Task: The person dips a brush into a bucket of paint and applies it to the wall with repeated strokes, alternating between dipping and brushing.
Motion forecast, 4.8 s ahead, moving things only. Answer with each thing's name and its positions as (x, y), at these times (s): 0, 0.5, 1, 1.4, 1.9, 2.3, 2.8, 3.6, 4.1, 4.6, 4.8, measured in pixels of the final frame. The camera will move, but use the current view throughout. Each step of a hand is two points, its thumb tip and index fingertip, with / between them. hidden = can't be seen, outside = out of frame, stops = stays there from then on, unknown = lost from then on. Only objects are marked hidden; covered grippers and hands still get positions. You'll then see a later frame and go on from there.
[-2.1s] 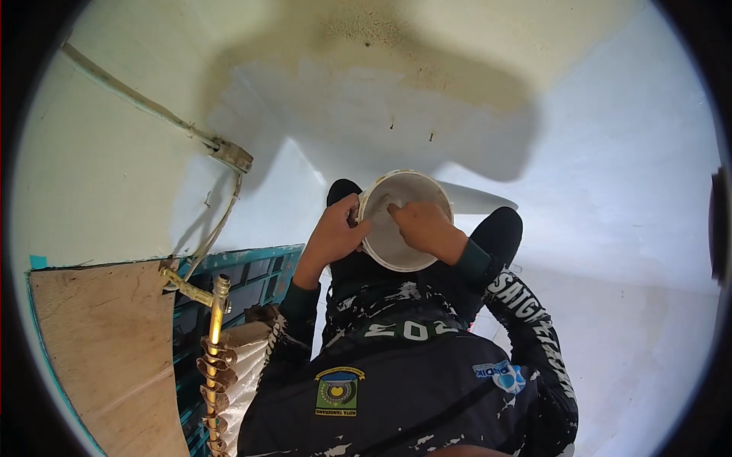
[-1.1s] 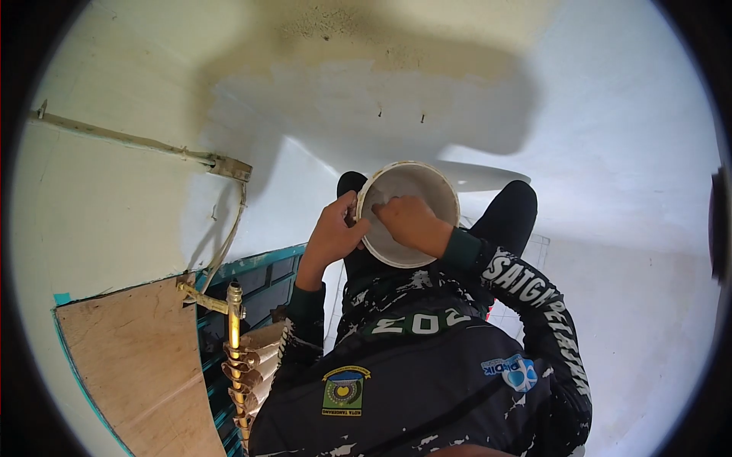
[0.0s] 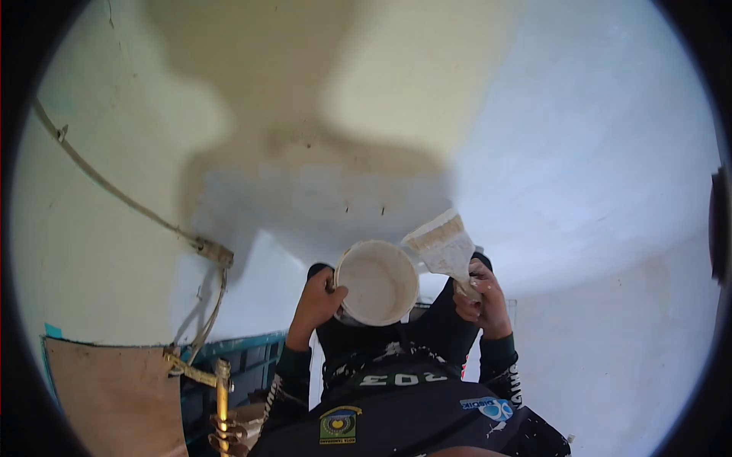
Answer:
wide paintbrush: (450, 254) hidden hidden hidden hidden hidden hidden hidden outside hidden outside

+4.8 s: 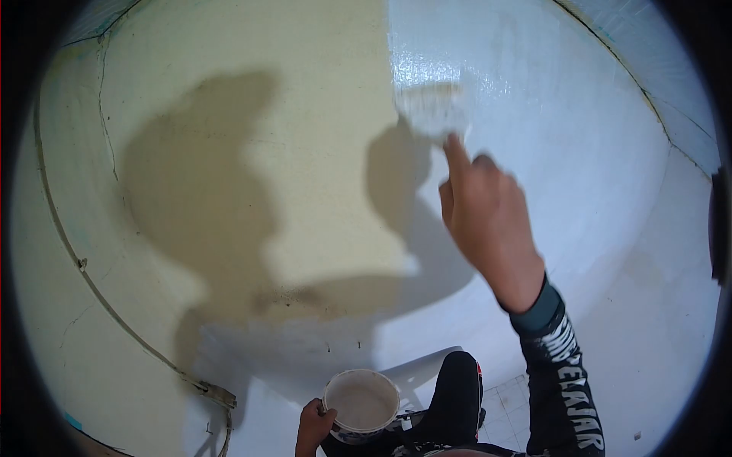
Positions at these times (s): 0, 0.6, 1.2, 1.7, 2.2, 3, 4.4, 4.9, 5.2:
wide paintbrush: (439, 119) (437, 54) outside (385, 57) outside outside (405, 299) (444, 107) (414, 281)
right hand: (456, 183)/(456, 141) outside (447, 6)/outside (409, 113)/(409, 97) outside outside (417, 334)/(421, 302) (461, 161)/(462, 124) (420, 324)/(420, 294)

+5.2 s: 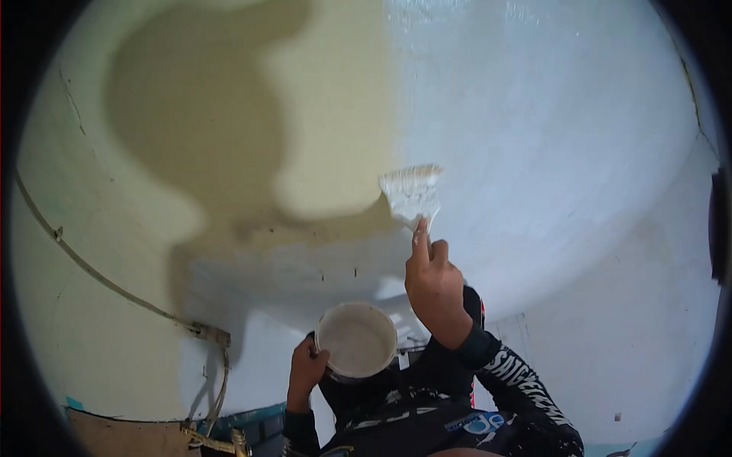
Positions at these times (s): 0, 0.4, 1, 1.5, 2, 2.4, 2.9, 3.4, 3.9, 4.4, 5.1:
wide paintbrush: (415, 203) (395, 310) (353, 341) (352, 346) (375, 334) (390, 329) (386, 321) (441, 48) (392, 131) (405, 50) (386, 229)
left hand: (325, 351)/(319, 351) (329, 355)/(323, 353) (336, 362)/(328, 362) (337, 355)/(332, 354) (330, 353)/(321, 356) (332, 347)/(325, 349) (333, 350)/(324, 350) (333, 355)/(320, 358) (328, 355)/(318, 356) (330, 354)/(320, 354) (325, 355)/(318, 354)
right hand: (421, 257)/(421, 221) (417, 328)/(412, 312) (369, 348)/(363, 343) (366, 354)/(361, 349) (401, 333)/(399, 333) (420, 331)/(410, 335) (418, 332)/(405, 333) (480, 145)/(476, 104) (404, 216)/(410, 158) (432, 144)/(433, 73) (400, 283)/(404, 245)

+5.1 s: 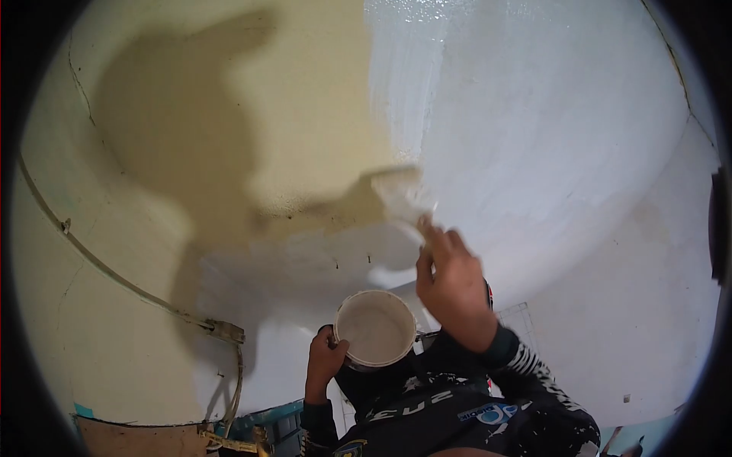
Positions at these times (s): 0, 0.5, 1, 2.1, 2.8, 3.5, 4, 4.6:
wide paintbrush: (409, 203) (415, 197) (408, 241) (408, 239) (427, 152) (389, 249) (390, 208) (396, 197)
right hand: (426, 253)/(427, 217) (417, 250)/(423, 210) (416, 270)/(416, 251) (412, 277)/(415, 254) (446, 191)/(442, 163) (395, 289)/(398, 262) (405, 232)/(405, 216) (403, 250)/(403, 213)

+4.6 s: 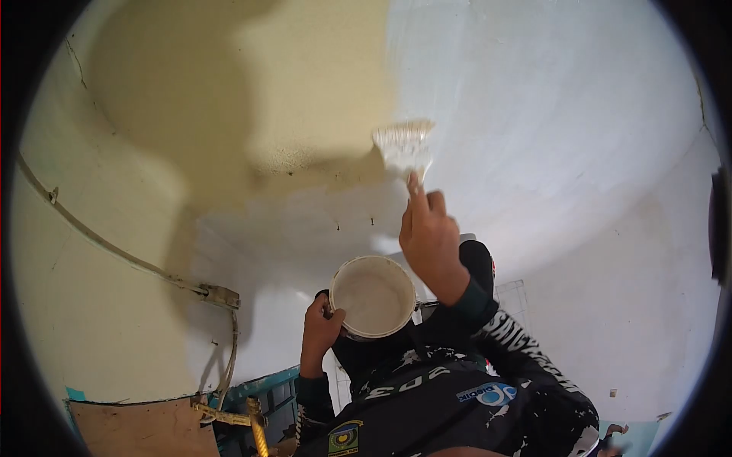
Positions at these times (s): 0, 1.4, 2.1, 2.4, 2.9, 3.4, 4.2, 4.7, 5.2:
wide paintbrush: (407, 155) (423, 199) (438, 184) (459, 140) (418, 224) (427, 156) (433, 158) (509, 63) (471, 95)
right hand: (411, 212)/(414, 172) (424, 235)/(427, 211) (445, 212)/(445, 197) (468, 189)/(470, 166) (425, 251)/(426, 235) (440, 187)/(442, 173) (433, 211)/(437, 180) (535, 132)/(534, 110) (470, 162)/(477, 118)

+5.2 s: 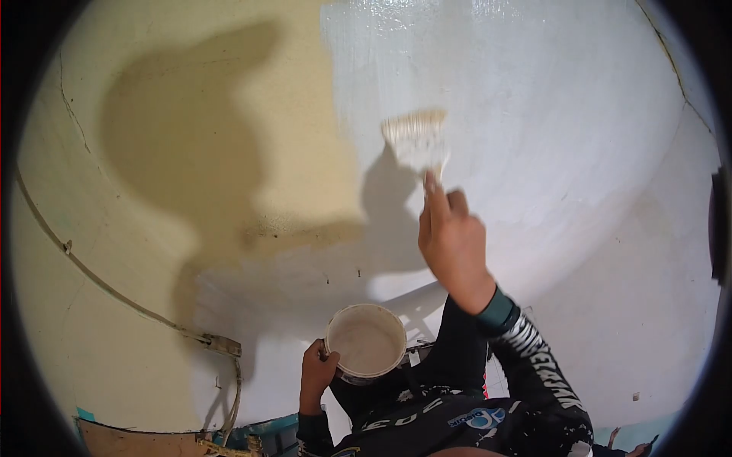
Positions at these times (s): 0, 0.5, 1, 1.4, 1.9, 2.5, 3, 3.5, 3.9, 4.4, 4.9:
wide paintbrush: (422, 150) (432, 165) outside (407, 149) (396, 284) (367, 348) (356, 341) (366, 334) (390, 323) (379, 317) (379, 214)
right hand: (430, 214)/(429, 172) (455, 188)/(454, 174) (464, 25)/(465, 5) (417, 213)/(418, 172) (422, 305)/(418, 287) (393, 349)/(375, 342) (376, 346)/(365, 337) (385, 335)/(379, 327) (417, 325)/(410, 329) (409, 329)/(394, 330) (423, 261)/(406, 240)

